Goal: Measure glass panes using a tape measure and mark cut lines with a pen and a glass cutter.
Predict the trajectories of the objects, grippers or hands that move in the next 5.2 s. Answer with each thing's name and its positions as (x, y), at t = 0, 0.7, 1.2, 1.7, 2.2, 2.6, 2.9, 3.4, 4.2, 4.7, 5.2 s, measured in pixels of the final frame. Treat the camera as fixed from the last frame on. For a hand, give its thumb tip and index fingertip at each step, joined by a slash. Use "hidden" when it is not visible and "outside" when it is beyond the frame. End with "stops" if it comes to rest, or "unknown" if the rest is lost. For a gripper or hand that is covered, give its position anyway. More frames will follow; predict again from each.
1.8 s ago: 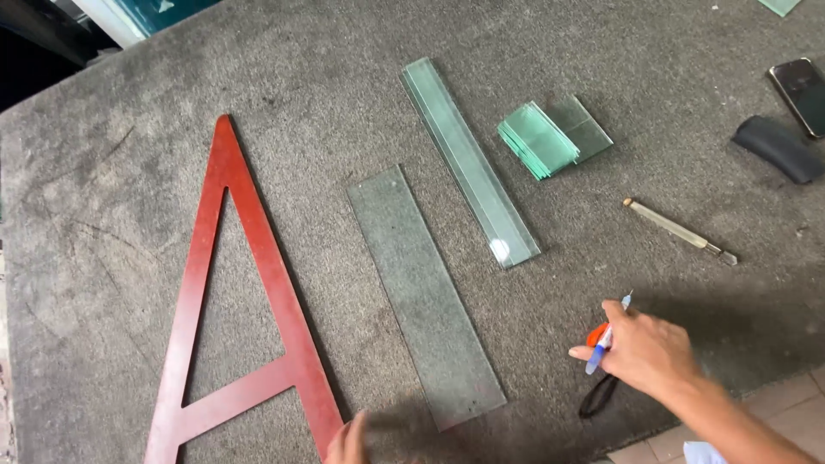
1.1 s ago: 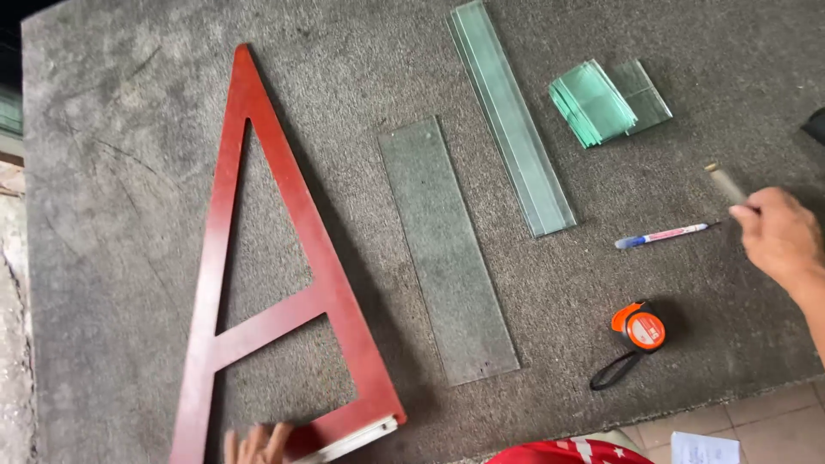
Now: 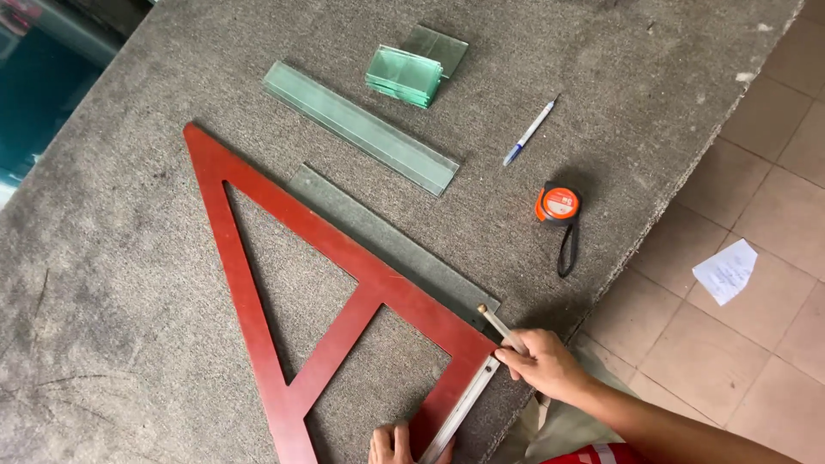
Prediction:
red triangular set square: (334, 348) (335, 339) (342, 334) (336, 338) (333, 344) (331, 339) (335, 338) (332, 339) (285, 375) (276, 369) (263, 376)
brass-tipped glass cutter: (513, 339) (507, 340) (511, 340) (508, 341) (506, 340) (509, 338) (509, 337) (511, 341) (398, 221) (246, 208) (253, 216)
left hand: (446, 439)/(404, 423) (443, 431)/(395, 423) (443, 431)/(396, 423) (448, 428)/(399, 419) (415, 429)/(391, 429) (444, 429)/(398, 423) (445, 430)/(398, 423) (446, 431)/(398, 426) (430, 326)/(363, 269) (418, 315)/(375, 281) (391, 302)/(363, 281)
right hand: (499, 354)/(508, 363) (494, 353)/(505, 362) (497, 352)/(511, 365) (497, 355)/(511, 366) (495, 356)/(509, 366) (497, 352)/(509, 362) (498, 354)/(511, 365) (500, 357)/(513, 369) (416, 214)/(404, 224) (269, 209)/(269, 204) (266, 211)/(275, 209)

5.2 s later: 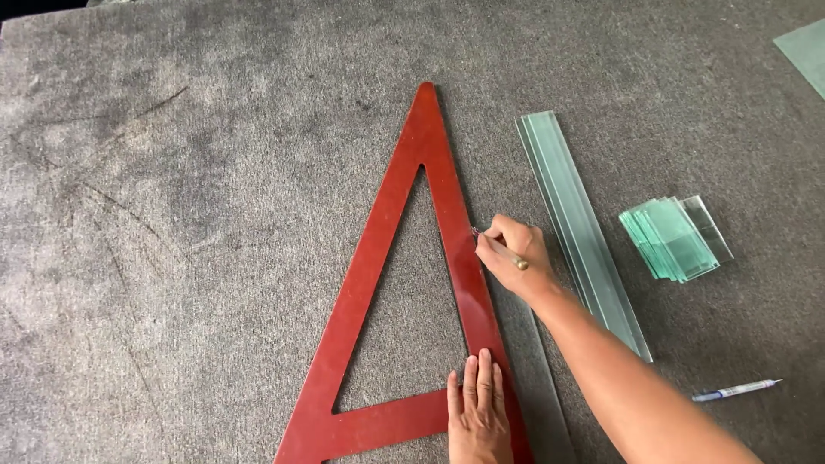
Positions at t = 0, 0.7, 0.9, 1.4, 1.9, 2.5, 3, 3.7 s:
red triangular set square: (391, 421) outside outside outside outside stops
brass-tipped glass cutter: (500, 249) outside outside outside outside outside outside outside
long clear glass pane: (526, 354) (526, 354) (526, 354) (526, 354) (526, 354) (573, 421) (577, 413) (490, 399)
left hand: (503, 405)/(492, 362) outside/(518, 373) outside/(518, 378) outside outside outside outside outside
right hand: (483, 236)/(492, 241) outside outside outside outside outside outside outside

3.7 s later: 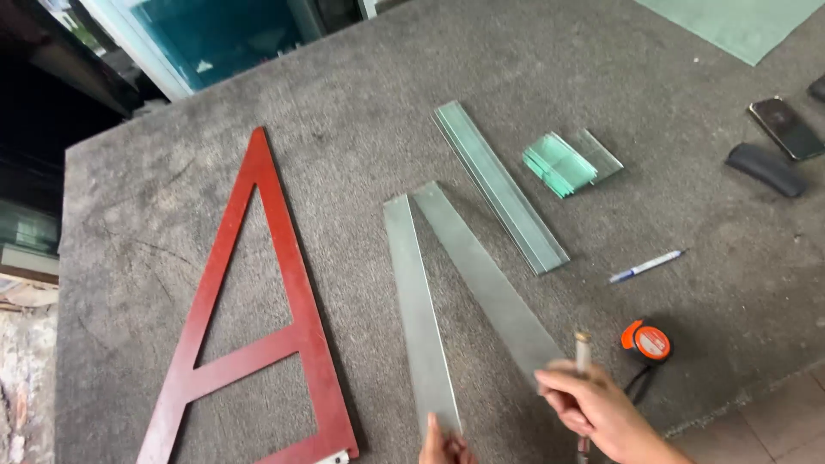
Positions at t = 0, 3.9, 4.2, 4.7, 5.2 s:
white and blue pen: (646, 267) (645, 315) (689, 321) (740, 324) (650, 384)
brass-tipped glass cutter: (583, 393) (696, 201) stops
orange tape measure: (648, 340) (624, 326) (658, 331) (686, 341) (574, 427)
long clear glass pane: (420, 316) (465, 428) (482, 396) (503, 369) (503, 369)
narrow clear glass strip: (490, 284) (395, 180) stops
left hand: (431, 404)/(453, 435) (425, 461)/(425, 443) (465, 404)/(463, 391) (492, 410)/(498, 422) (567, 422)/(550, 388)
right hand: (545, 371)/(552, 392) (614, 353)/(621, 312) (662, 353)/(680, 321) (694, 370)/(724, 329) (611, 409)/(617, 381)

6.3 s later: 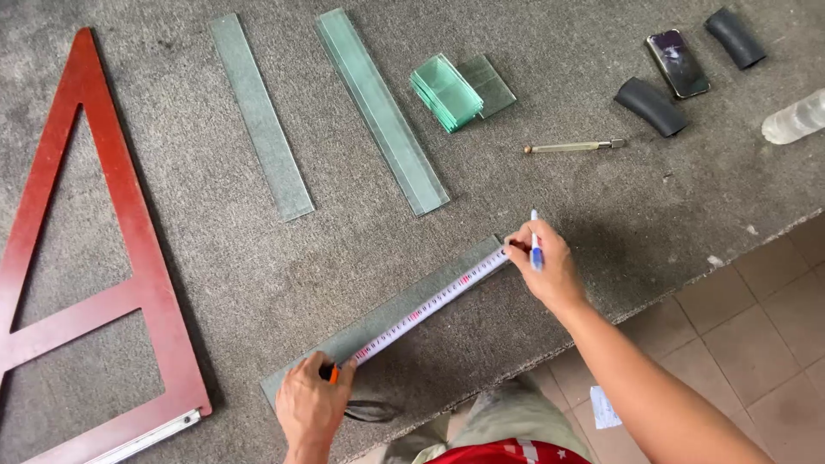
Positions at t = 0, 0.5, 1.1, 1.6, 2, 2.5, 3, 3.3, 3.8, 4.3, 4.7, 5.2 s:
white and blue pen: (535, 241) (519, 240) (538, 252) (515, 298) (508, 299) (507, 297) (513, 295) (522, 309) (516, 306) (456, 336) stops
orange tape measure: (327, 374) (325, 359) (318, 360) (317, 365) (317, 366) stops
left hand: (354, 363)/(329, 370) (346, 352)/(322, 362) (346, 351)/(317, 356) (346, 355)/(317, 358) (348, 355)/(320, 362) stops
right hand: (508, 248)/(521, 242) (496, 247)/(506, 237) (517, 246)/(515, 228) (480, 295)/(478, 292) (471, 294)/(473, 290) (470, 294)/(471, 290) (475, 295)/(476, 293) (484, 308)/(484, 305) (476, 302)/(479, 298) (420, 326)/(424, 321) stops

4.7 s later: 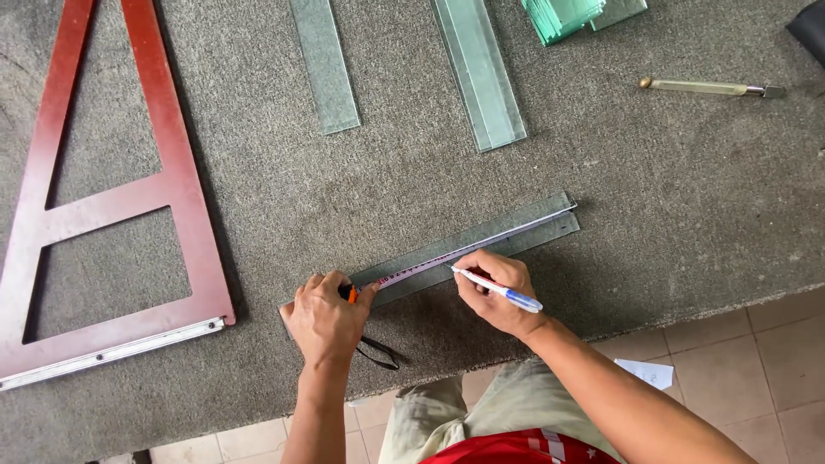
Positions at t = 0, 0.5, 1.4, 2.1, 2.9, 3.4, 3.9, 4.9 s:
white and blue pen: (498, 289) (499, 288) (482, 305) (424, 332) (412, 322) (384, 344) (361, 372) (369, 348)
orange tape measure: (348, 294) (348, 296) (252, 343) (237, 349) stops
left hand: (376, 289)/(346, 286) (378, 290)/(347, 291) (284, 331)/(252, 322) (262, 333)/(234, 332) (258, 334)/(231, 333) stops
right hand: (456, 272)/(460, 270) (458, 273)/(462, 271) (463, 284)/(470, 268) (390, 310)/(389, 300) (376, 305)/(378, 296) (349, 326)/(350, 317) (328, 355)/(328, 346) (336, 329)/(337, 319)

